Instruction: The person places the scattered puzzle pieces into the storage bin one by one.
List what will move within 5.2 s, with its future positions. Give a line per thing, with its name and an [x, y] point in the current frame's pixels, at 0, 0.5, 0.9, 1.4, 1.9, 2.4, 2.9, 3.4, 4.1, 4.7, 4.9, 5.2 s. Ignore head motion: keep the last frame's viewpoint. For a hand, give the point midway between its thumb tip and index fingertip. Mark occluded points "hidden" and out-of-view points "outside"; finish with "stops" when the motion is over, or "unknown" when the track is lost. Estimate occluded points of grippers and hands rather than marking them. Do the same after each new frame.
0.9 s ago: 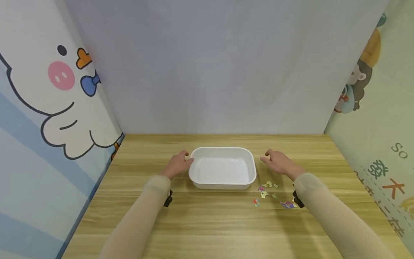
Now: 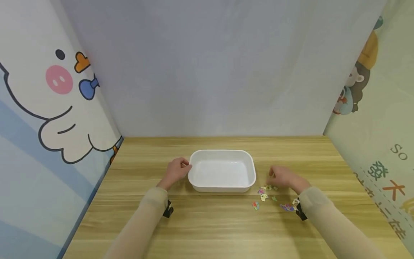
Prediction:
pale yellow puzzle piece: [268, 188] [268, 188] [266, 187] [266, 186] [266, 186] [267, 186] [267, 184] [268, 171] [262, 155] [241, 154] [236, 156] [228, 156]
right hand: [263, 176] [264, 183] [262, 182] [263, 183] [263, 184] [262, 183] [263, 181] [263, 166] [256, 151] [237, 149] [232, 150] [225, 151]

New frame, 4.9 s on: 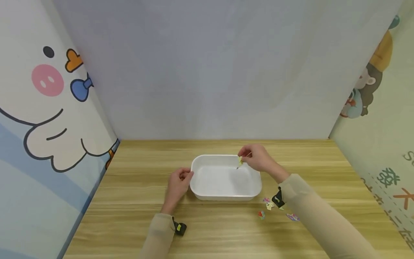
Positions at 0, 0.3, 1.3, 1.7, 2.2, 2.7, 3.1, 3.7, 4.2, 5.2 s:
pale yellow puzzle piece: [241, 162] [232, 162] [210, 169] [204, 171] [203, 174] stops
right hand: [236, 156] [228, 156] [208, 163] [202, 166] [200, 167] [200, 167] [201, 167] [200, 167] [202, 166] [218, 160]

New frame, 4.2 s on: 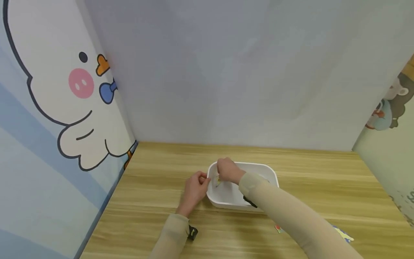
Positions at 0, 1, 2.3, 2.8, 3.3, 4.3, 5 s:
tiny cream puzzle piece: hidden hidden [301, 209] [301, 209] [302, 209] [302, 208] [299, 200]
right hand: [218, 172] [236, 166] [279, 179] [290, 197] [297, 205] [296, 203] [292, 196]

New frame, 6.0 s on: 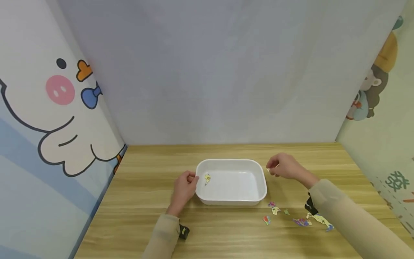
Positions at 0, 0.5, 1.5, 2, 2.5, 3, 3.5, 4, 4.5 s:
tiny cream puzzle piece: [268, 170] [250, 168] [229, 170] [226, 171] [218, 171] [215, 174] [213, 177] [213, 178] hidden
right hand: [263, 168] [246, 166] [227, 167] [223, 168] [216, 168] [213, 171] [211, 173] stops

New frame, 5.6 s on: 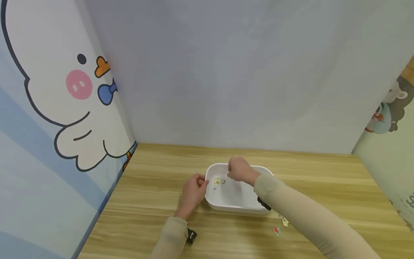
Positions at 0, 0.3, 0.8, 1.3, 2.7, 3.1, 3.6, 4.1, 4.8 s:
right hand: [228, 172] [230, 167] [248, 161] [262, 167] [278, 205] stops

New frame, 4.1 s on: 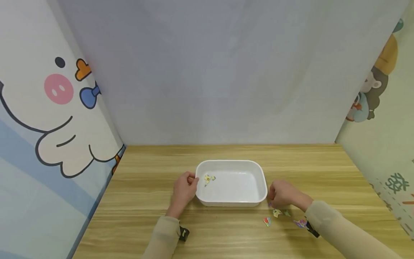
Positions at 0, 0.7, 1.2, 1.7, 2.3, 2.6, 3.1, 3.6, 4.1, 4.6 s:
small pink-purple puzzle piece: [271, 206] [271, 203] [275, 195] [277, 189] [273, 178] [263, 173] [246, 173] [242, 170] [234, 171] [228, 172]
right hand: [267, 199] [267, 199] [269, 193] [271, 186] [266, 175] [257, 171] [240, 170] [237, 168] [229, 169] [223, 170]

